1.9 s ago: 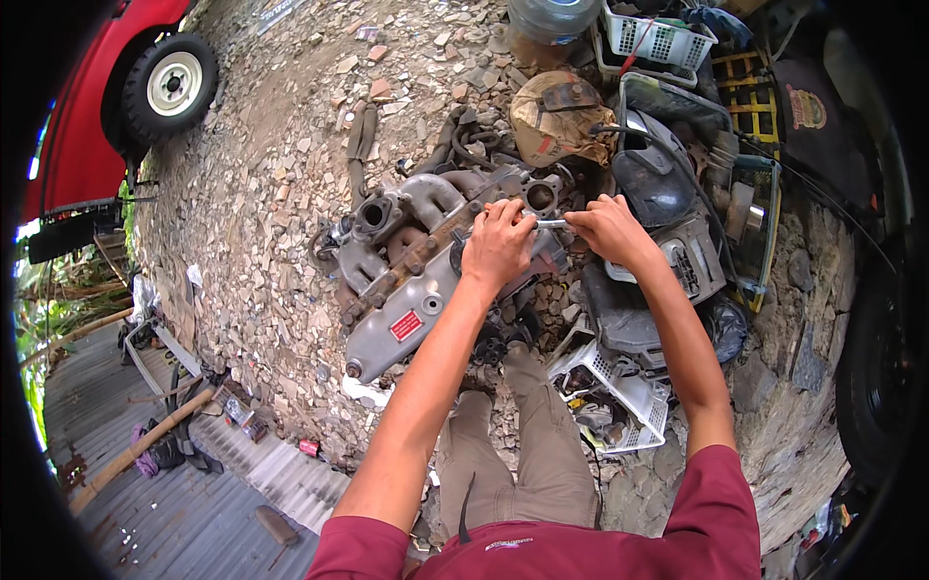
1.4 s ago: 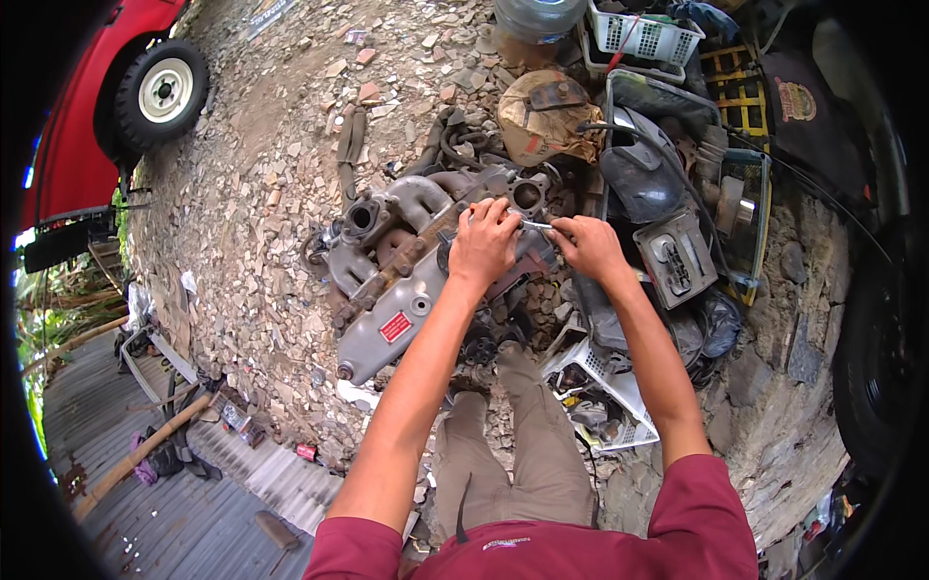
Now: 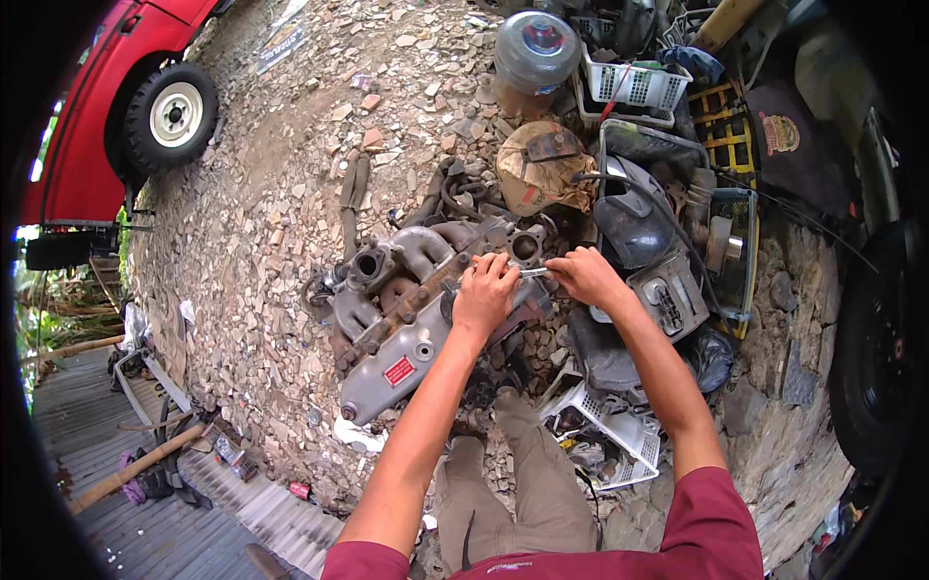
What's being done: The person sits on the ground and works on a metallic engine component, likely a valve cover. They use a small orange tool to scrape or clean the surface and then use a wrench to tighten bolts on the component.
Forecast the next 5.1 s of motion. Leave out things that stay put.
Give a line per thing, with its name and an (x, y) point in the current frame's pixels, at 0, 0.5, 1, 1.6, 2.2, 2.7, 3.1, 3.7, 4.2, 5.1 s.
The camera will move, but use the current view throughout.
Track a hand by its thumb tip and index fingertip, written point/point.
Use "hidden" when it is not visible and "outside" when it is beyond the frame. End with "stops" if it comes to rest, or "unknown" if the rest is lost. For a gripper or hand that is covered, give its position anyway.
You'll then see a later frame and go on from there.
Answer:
right hand: (551, 277)/(550, 271) (545, 297)/(553, 297) (550, 300)/(551, 297) (556, 273)/(550, 263) (544, 288)/(553, 284) (548, 285)/(552, 276) (547, 272)/(544, 261) (545, 293)/(552, 292) (550, 294)/(555, 289) (541, 289)/(558, 288)

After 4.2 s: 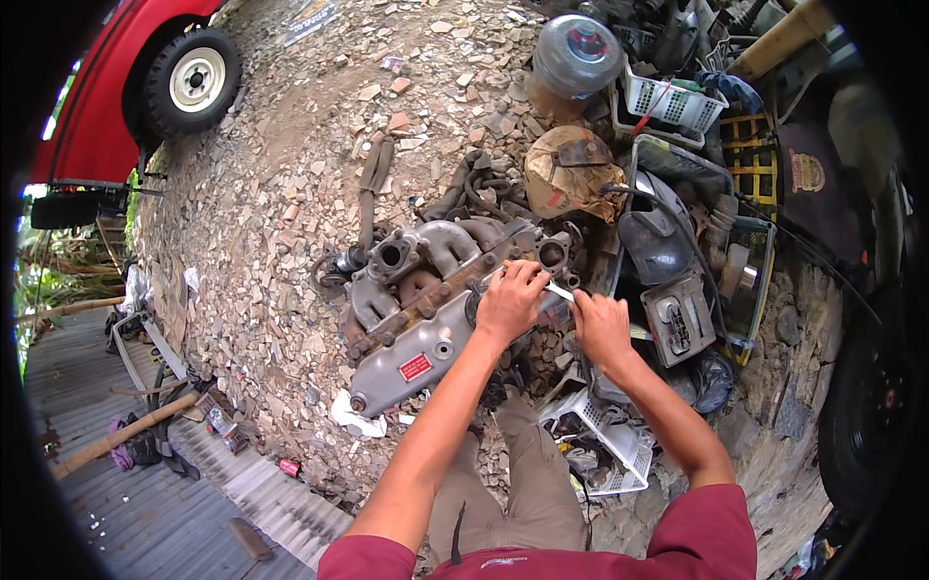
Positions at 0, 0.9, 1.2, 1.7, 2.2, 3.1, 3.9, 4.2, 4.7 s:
right hand: (574, 305)/(579, 300) (564, 297)/(580, 299) (567, 305)/(577, 308) (574, 296)/(581, 288) (564, 292)/(583, 292) (558, 300)/(576, 307) (555, 285)/(579, 274) (552, 287)/(580, 276) (551, 284)/(578, 285)

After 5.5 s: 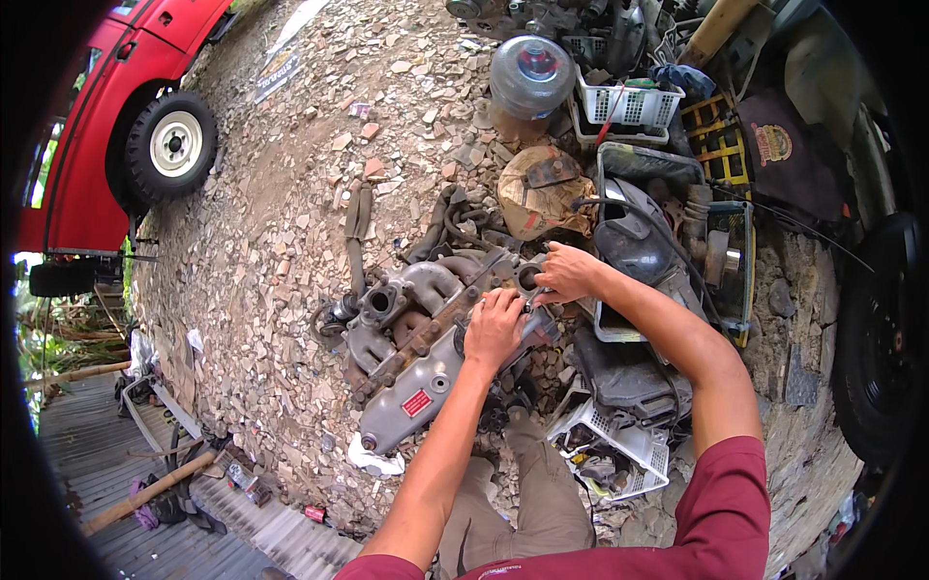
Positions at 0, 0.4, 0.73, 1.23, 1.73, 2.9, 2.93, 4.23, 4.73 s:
chrome ratchet wrench: (536, 294) (537, 297) (536, 289) (538, 298) (536, 299) (536, 278) (534, 277) (539, 275) (544, 277)
left hand: (526, 320)/(523, 303) (527, 318)/(522, 301) (523, 310)/(520, 296) (519, 312)/(521, 299) (522, 323)/(519, 305) (531, 315)/(505, 289) (530, 314)/(504, 289) (530, 305)/(503, 279) (533, 300)/(504, 273)
right hand: (537, 308)/(552, 282) (537, 308)/(555, 284) (533, 298)/(556, 278) (532, 307)/(559, 301) (538, 310)/(558, 289) (551, 272)/(554, 269) (551, 271)/(554, 268) (560, 280)/(560, 272) (564, 289)/(565, 276)

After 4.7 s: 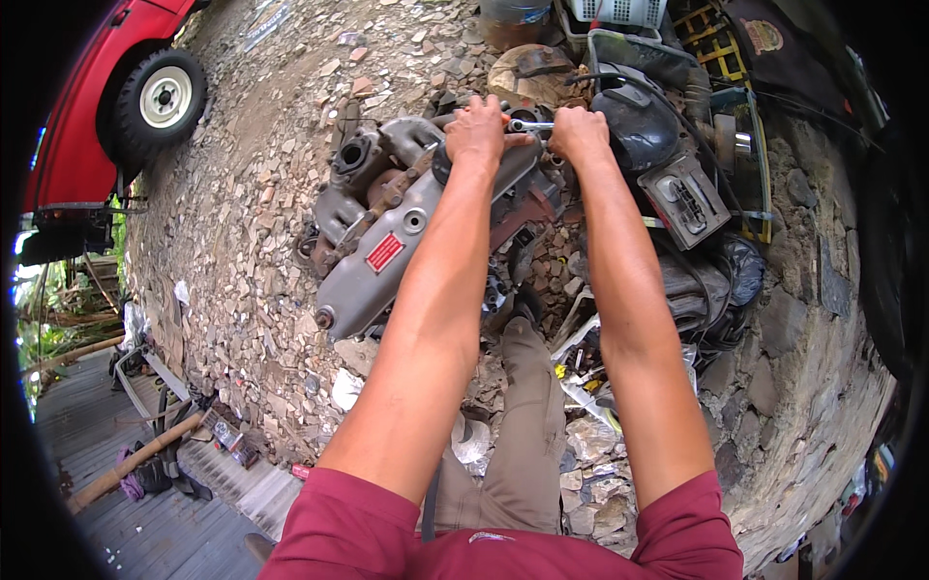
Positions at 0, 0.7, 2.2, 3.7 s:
chrome ratchet wrench: (539, 126) (540, 141) (566, 162) (549, 259)
left hand: (527, 143)/(491, 115) (527, 152)/(493, 126) (492, 180)/(472, 150) (464, 284)/(470, 274)
right hand: (562, 136)/(562, 127) (554, 149)/(564, 154) (554, 156)/(551, 187) (546, 271)/(543, 271)

